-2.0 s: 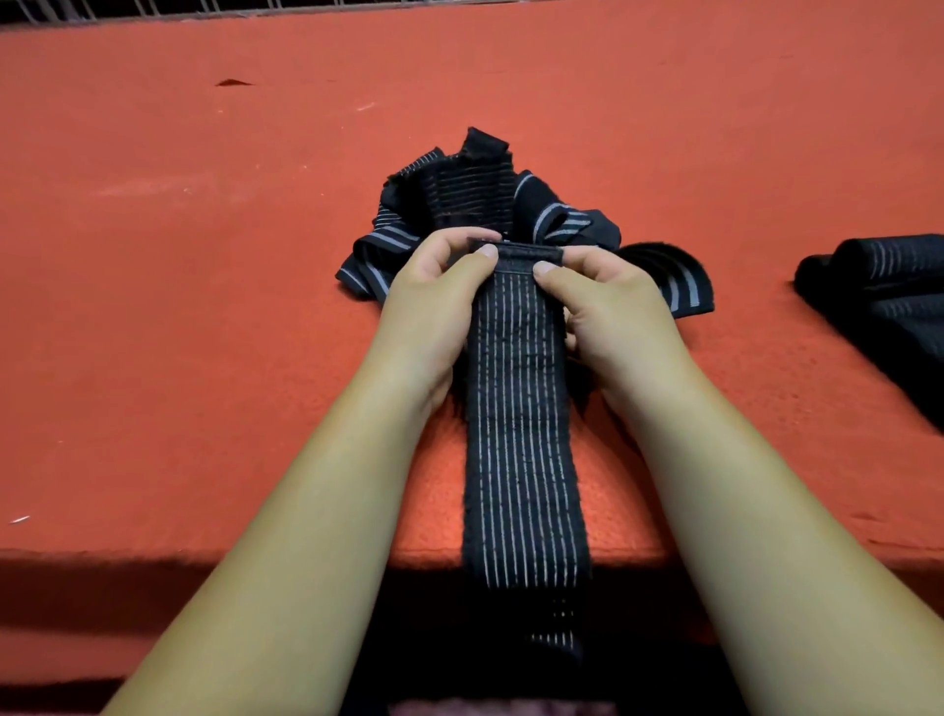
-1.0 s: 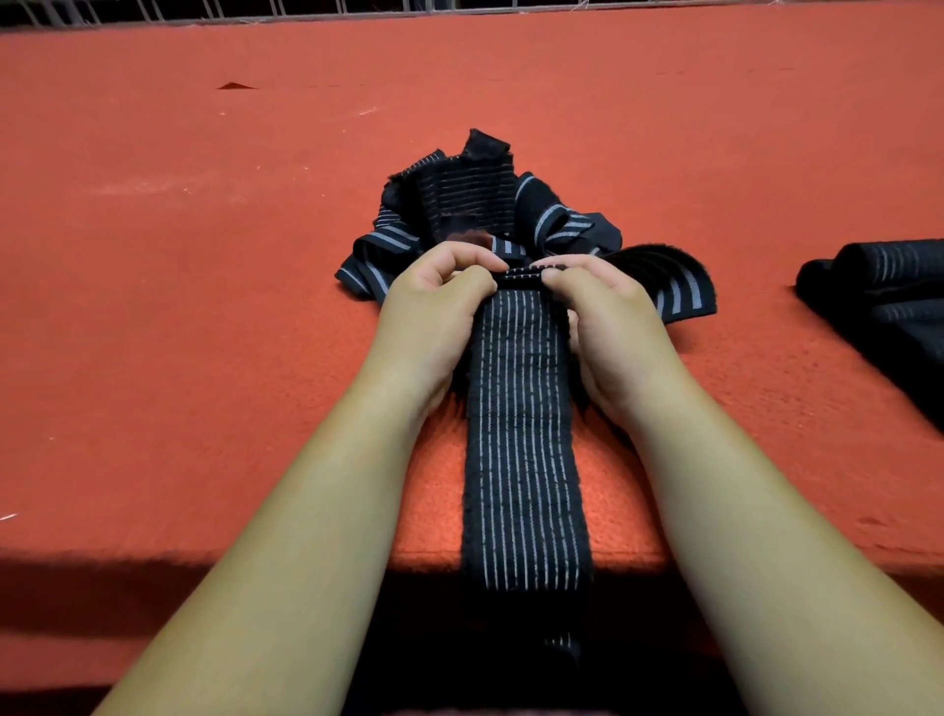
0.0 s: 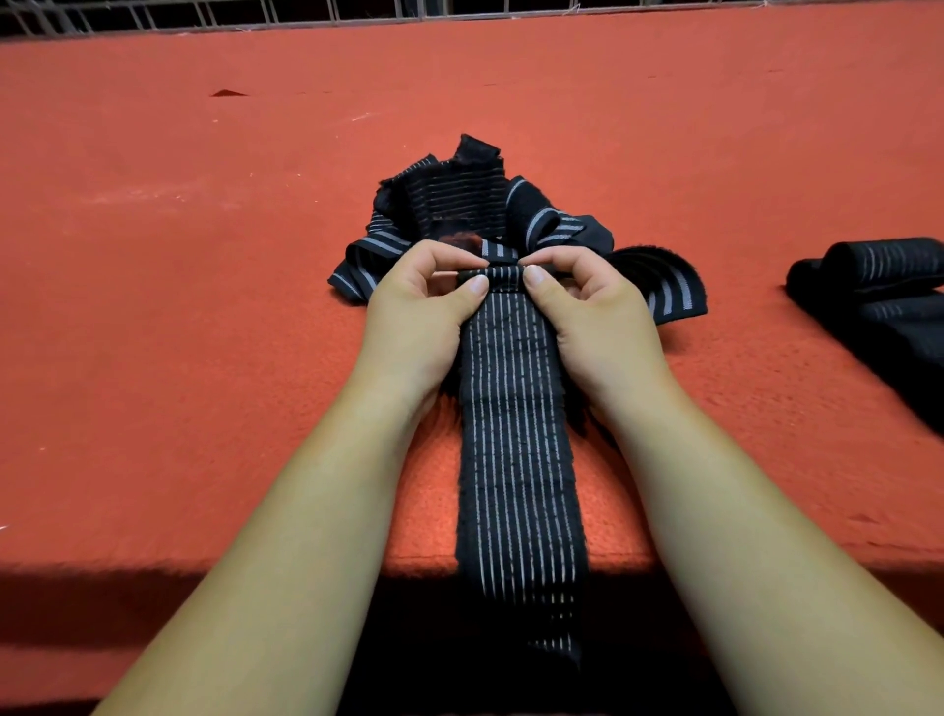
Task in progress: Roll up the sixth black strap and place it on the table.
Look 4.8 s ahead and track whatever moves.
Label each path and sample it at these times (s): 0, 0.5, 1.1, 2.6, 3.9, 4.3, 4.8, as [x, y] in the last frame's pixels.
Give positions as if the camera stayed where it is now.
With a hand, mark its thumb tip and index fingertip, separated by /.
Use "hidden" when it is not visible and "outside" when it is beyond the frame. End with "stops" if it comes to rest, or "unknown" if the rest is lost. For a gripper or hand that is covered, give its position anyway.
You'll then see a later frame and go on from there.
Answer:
black elastic strap with thin white stripes: [516, 428] [515, 426] [514, 426] [526, 416] [527, 379] [523, 391] [522, 390]
left hand: [483, 290]/[485, 273] [487, 278]/[488, 270] [480, 271]/[496, 269] [538, 336]/[529, 322] [521, 346]/[543, 341] [509, 248]/[517, 252] [502, 259]/[488, 230]
right hand: [530, 276]/[524, 271] [536, 263]/[528, 269] [529, 287]/[528, 266] [559, 263]/[546, 245] [573, 291]/[572, 246] [554, 297]/[547, 251] [554, 259]/[533, 253]

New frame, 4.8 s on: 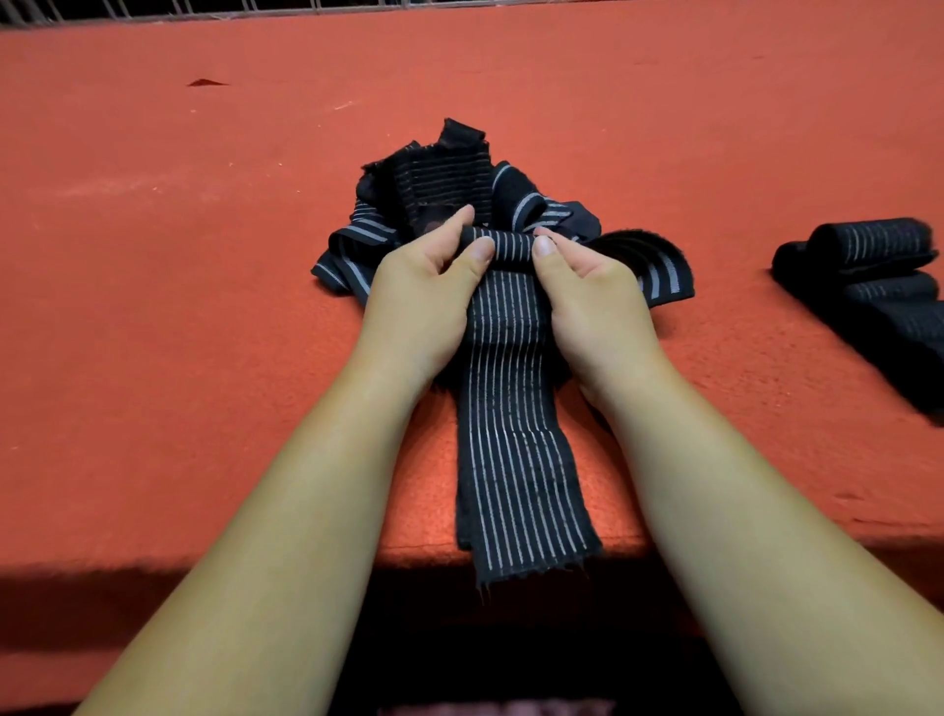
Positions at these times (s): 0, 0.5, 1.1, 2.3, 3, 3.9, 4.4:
black elastic strap with thin white stripes: [510, 376] [522, 375] [521, 368] [514, 326] [525, 322] [506, 295] [517, 283]
left hand: [488, 244]/[473, 214] [485, 269]/[508, 229] [494, 256]/[477, 220] [506, 274]/[519, 259] [505, 239]/[515, 249] [486, 251]/[486, 230] [494, 221]/[513, 245]
right hand: [541, 243]/[520, 238] [547, 229]/[513, 254] [542, 227]/[508, 263] [532, 276]/[525, 233] [563, 210]/[524, 215] [538, 233]/[515, 225] [532, 237]/[522, 215]

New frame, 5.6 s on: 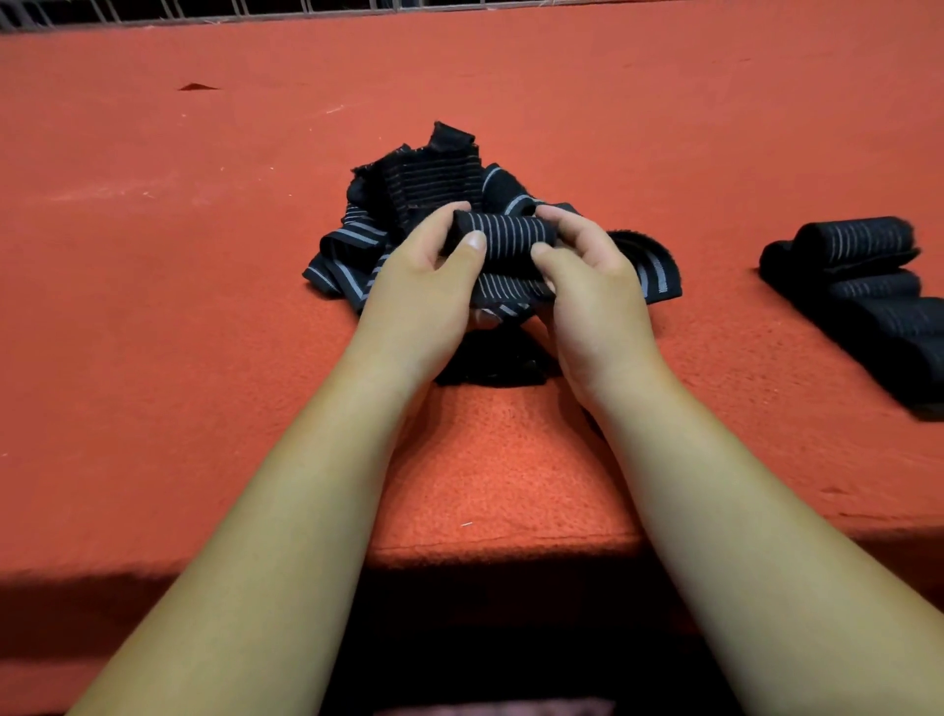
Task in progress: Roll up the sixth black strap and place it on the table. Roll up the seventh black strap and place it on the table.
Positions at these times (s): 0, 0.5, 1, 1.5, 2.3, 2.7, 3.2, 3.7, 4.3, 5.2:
black elastic strap with thin white stripes: [503, 248] [601, 233] [866, 218] [906, 267] [896, 272] stops
black elastic strap with thin white stripes: [428, 182] [428, 182] [428, 182] [428, 182] [428, 182] [428, 182] [428, 182] [416, 141] [465, 182] [516, 187]
left hand: [474, 240]/[492, 211] [579, 243]/[575, 209] [824, 246]/[807, 209] [869, 287]/[839, 270] [804, 255]/[812, 242] [641, 229]/[662, 211] [398, 216]/[373, 130] [411, 200]/[432, 177] [434, 285]/[427, 232] [416, 294]/[449, 283]
right hand: [537, 254]/[531, 216] [641, 236]/[639, 201] [927, 209]/[905, 176] outside [943, 227]/[919, 190] [723, 211]/[699, 186] [524, 232]/[493, 195] [470, 159]/[454, 196] [511, 203]/[481, 218] [574, 200]/[583, 223]

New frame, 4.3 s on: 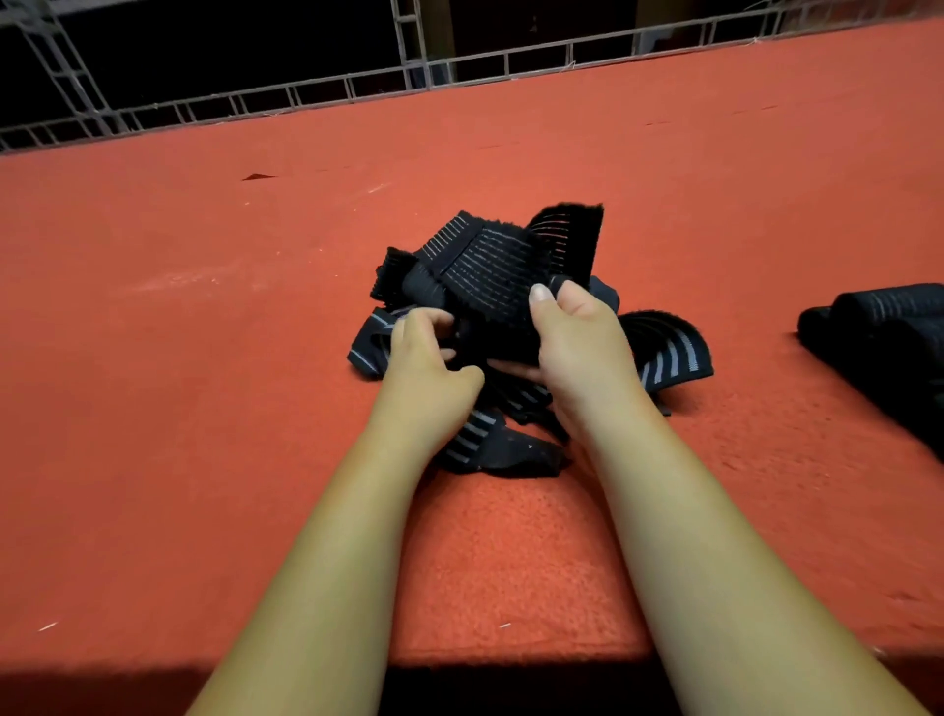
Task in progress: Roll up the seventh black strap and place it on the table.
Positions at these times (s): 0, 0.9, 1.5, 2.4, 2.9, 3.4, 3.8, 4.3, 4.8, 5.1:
black elastic strap with thin white stripes: [494, 273] [542, 278] [575, 283] [645, 292] [554, 306] [557, 295] [528, 289] [546, 332] stops
left hand: [468, 369]/[460, 319] [452, 375]/[482, 362] [468, 357]/[471, 358] [413, 338]/[420, 338] [504, 296]/[505, 313] [499, 291]/[536, 277] [426, 193]/[460, 218] [552, 339]/[522, 282] [531, 330]/[511, 297] [501, 333]/[497, 293]
right hand: [538, 294]/[510, 307] [598, 291]/[607, 317] [630, 269]/[612, 272] [711, 234]/[689, 265] [595, 286]/[586, 271] [600, 334]/[592, 249] [645, 364]/[570, 258] [592, 334]/[566, 318] [572, 336]/[545, 308] [606, 307]/[591, 309]

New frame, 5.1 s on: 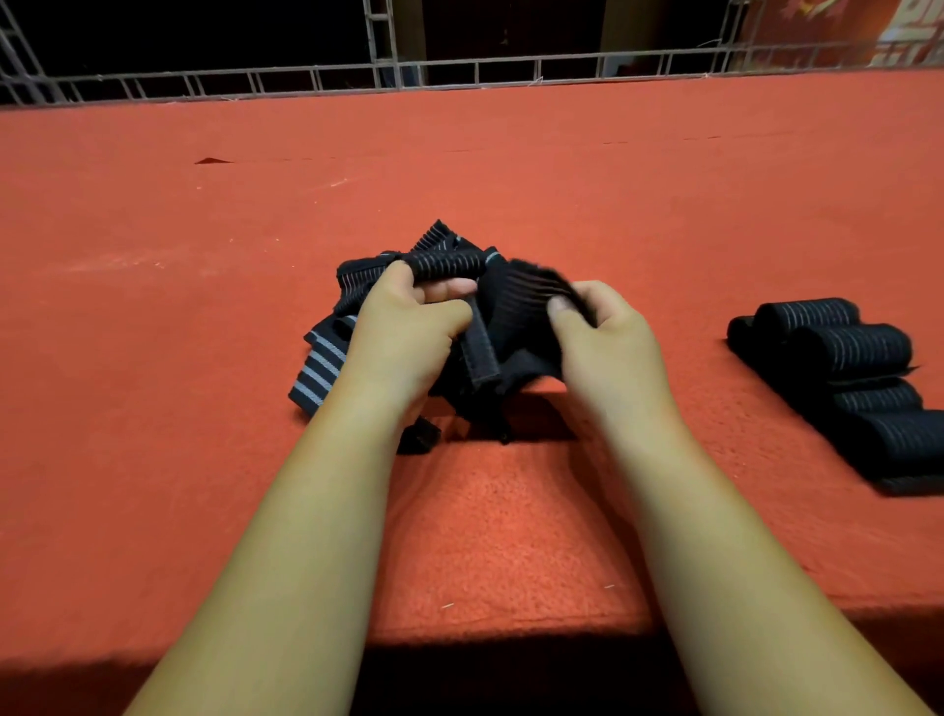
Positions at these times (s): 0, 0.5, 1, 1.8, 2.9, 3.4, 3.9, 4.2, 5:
black elastic strap with thin white stripes: [499, 325] [485, 365] [484, 390] [521, 390] [555, 373] [610, 348] [592, 342] [564, 345] [561, 359]
left hand: [456, 325]/[453, 287] [434, 323]/[469, 281] [455, 289]/[454, 288] [479, 346]/[495, 334] [426, 306]/[417, 279] [446, 325]/[393, 231] [461, 286]/[441, 320] [499, 286]/[512, 308] [482, 297]/[501, 261]
right hand: [555, 305]/[542, 306] [630, 227]/[626, 305] [475, 347]/[486, 362] [535, 288]/[513, 297] [543, 366]/[579, 359] unknown

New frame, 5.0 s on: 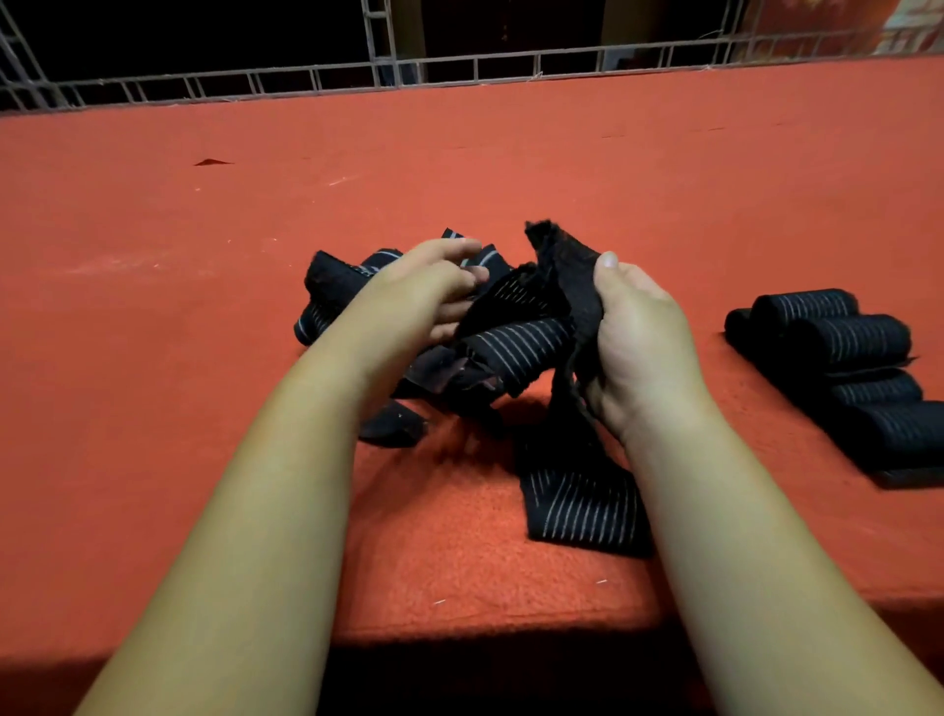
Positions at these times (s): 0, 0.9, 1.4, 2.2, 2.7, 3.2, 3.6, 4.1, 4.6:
black elastic strap with thin white stripes: [553, 354] [530, 363] [513, 373] [503, 376] [514, 374] [519, 376] [521, 384] [528, 354] [626, 326]
left hand: [472, 292]/[491, 256] [510, 264]/[519, 270] [477, 274]/[496, 287] [458, 264]/[457, 238] [483, 267]/[486, 242] [498, 278]/[521, 252] [538, 278]/[541, 255] [509, 197]/[511, 164] unknown
right hand: [601, 260]/[565, 274] [601, 244]/[573, 281] [553, 253]/[545, 273] [523, 275]/[513, 307] [571, 243]/[539, 261] [587, 248]/[561, 281] [597, 242]/[585, 280] [606, 177]/[572, 210] unknown

